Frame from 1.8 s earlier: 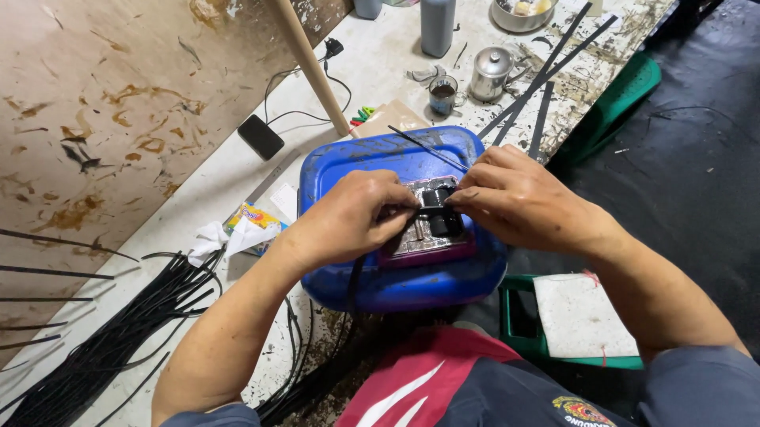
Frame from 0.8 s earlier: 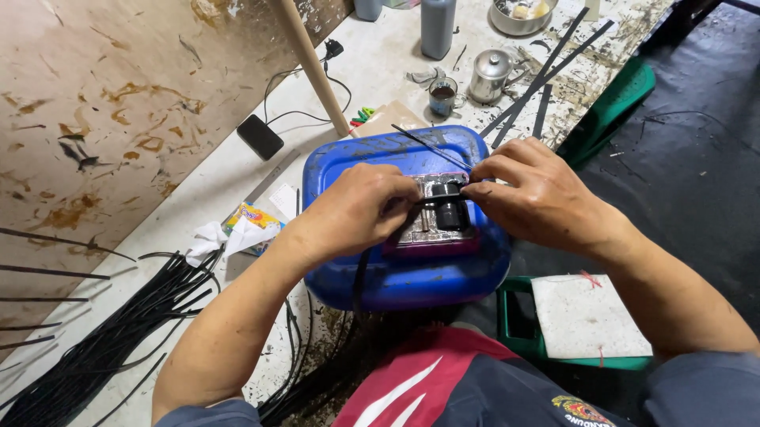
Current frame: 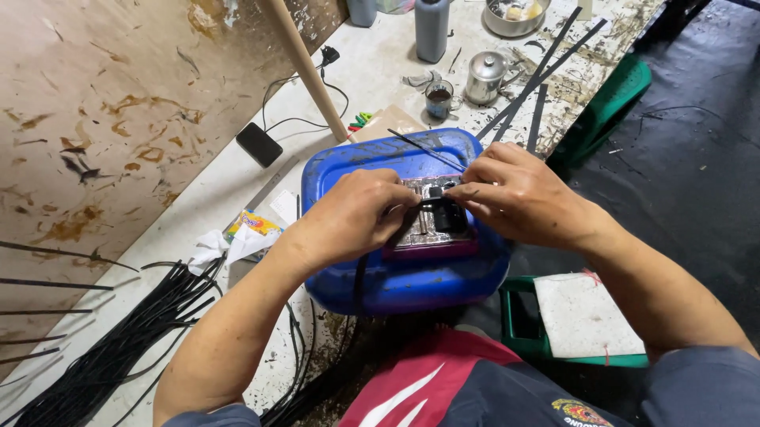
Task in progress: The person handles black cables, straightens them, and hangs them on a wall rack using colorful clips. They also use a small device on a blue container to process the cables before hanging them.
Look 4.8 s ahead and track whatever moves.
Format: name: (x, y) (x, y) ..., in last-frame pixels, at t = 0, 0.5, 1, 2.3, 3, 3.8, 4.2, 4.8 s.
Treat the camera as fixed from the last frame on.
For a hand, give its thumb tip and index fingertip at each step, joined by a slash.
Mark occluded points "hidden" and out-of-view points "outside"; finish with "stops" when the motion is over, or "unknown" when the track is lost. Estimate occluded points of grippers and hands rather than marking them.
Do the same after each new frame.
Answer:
long flat black strip: (432, 202) (443, 199) (451, 198) (446, 201) (445, 198) (445, 196) (457, 194) (457, 195)
left hand: (404, 211)/(407, 217) (405, 212)/(407, 219) (407, 210)/(414, 218) (410, 210)/(424, 209) stops
right hand: (461, 195)/(457, 198) (471, 196)/(465, 198) (489, 197)/(481, 198) (467, 195)/(467, 187) (477, 195)/(473, 199) (469, 194)/(467, 196) (492, 191)/(493, 192) (497, 189)/(492, 194)

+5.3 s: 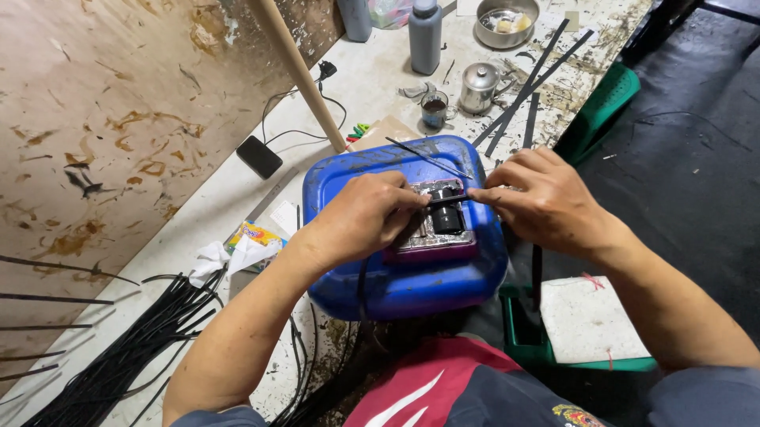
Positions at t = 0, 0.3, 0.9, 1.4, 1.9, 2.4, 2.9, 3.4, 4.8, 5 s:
right hand: (484, 195)/(479, 198) (471, 194)/(467, 197) (471, 197)/(465, 197) (478, 198)/(476, 199) (487, 199)/(485, 199) (488, 196)/(481, 199) (471, 201)/(466, 202) (459, 202)/(457, 202) (483, 201)/(483, 204) (476, 205)/(479, 206)

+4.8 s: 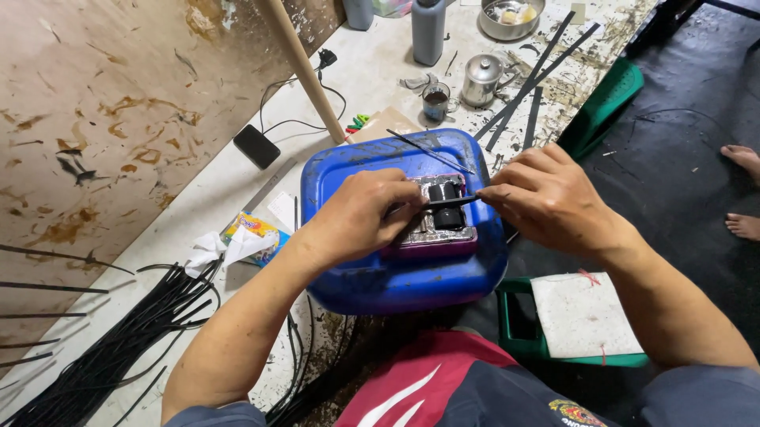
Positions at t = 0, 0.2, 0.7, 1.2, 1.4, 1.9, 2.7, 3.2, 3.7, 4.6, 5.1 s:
left hand: (413, 210)/(417, 212) (413, 210)/(417, 213) (412, 212)/(418, 216) (413, 212)/(420, 214) (414, 212)/(420, 212) (419, 210)/(424, 211) (419, 210)/(424, 209) (420, 209)/(425, 211) (421, 218)/(437, 209) (419, 257)/(432, 162) (421, 260)/(429, 156)
right hand: (485, 196)/(485, 199) (478, 199)/(481, 201) (479, 197)/(482, 198) (461, 203)/(463, 205) (475, 201)/(475, 203) (488, 203)/(490, 204) (473, 201)/(465, 206) (469, 201)/(458, 206) (474, 202)/(464, 205) (474, 205)/(467, 205) (463, 206)/(458, 208)

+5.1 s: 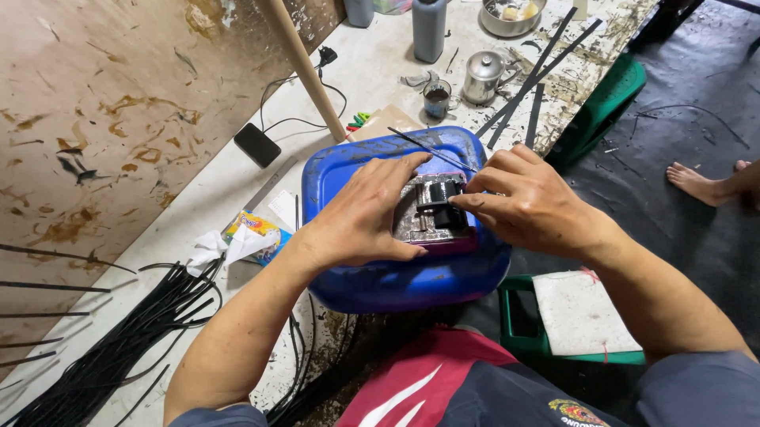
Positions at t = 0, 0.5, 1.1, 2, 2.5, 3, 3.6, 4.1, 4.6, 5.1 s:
long flat black strip: (439, 205) (452, 204) (458, 202) (487, 197) (530, 253) (537, 406) outside outside outside outside
left hand: (422, 257)/(430, 153) (428, 215)/(429, 192) (429, 210)/(427, 205) (453, 204)/(448, 203) (516, 260)/(511, 262) (510, 402)/(511, 399) outside outside outside unknown
right hand: (465, 203)/(459, 204) (478, 204)/(476, 205) (487, 201)/(484, 205) (514, 203)/(504, 197) (556, 263)/(544, 257) outside outside outside outside outside

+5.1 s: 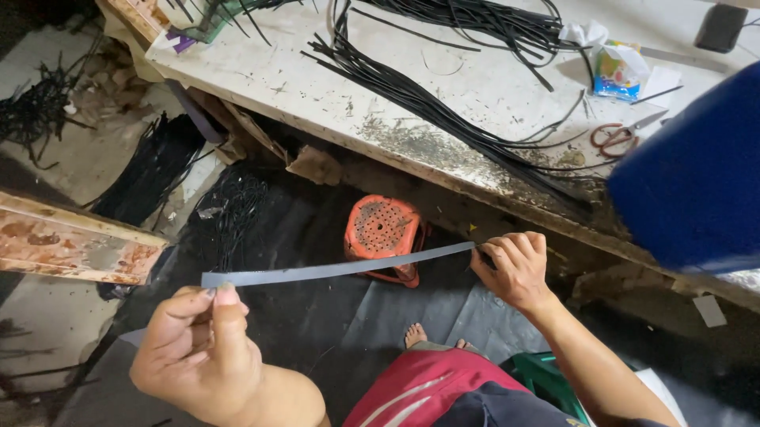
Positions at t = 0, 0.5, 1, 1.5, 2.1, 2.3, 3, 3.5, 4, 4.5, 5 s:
long flat black strip: (457, 248) (464, 182) (427, 89) outside outside outside outside outside outside outside outside
left hand: (222, 288)/(218, 301) (233, 255)/(232, 263) (285, 169)/(286, 180) (255, 68)/(257, 80) outside outside unknown
right hand: (473, 245)/(485, 250) (466, 166)/(482, 180) (416, 25)/(436, 45) outside outside outside outside outside unknown

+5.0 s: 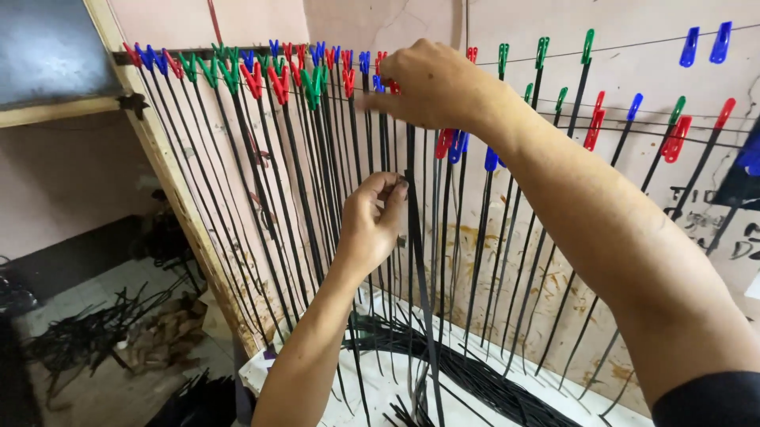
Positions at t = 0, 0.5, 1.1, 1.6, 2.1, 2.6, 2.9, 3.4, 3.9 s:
long flat black strip: (425, 308) (415, 298) (411, 283) (415, 275) (412, 276) (397, 273) (387, 277) (375, 276) (376, 291)
red clothespin: (394, 87) (400, 90) (399, 102) (399, 106) (401, 106) (383, 102) (363, 105) (348, 108) (350, 79)
left hand: (404, 195)/(409, 193) (403, 179)/(407, 176) (397, 149)/(403, 150) (395, 140)/(401, 141) (393, 136)/(401, 134) (382, 176)/(383, 155) (369, 196)/(370, 177) (361, 219)/(362, 200) (369, 248)/(355, 214)
right hand: (361, 106)/(401, 100) (364, 81)/(415, 91) (373, 74)/(413, 94) (371, 76)/(411, 94) (369, 83)/(415, 99) (348, 78)/(390, 89) (326, 84)/(361, 91) (313, 81)/(347, 91) (329, 107)/(351, 90)

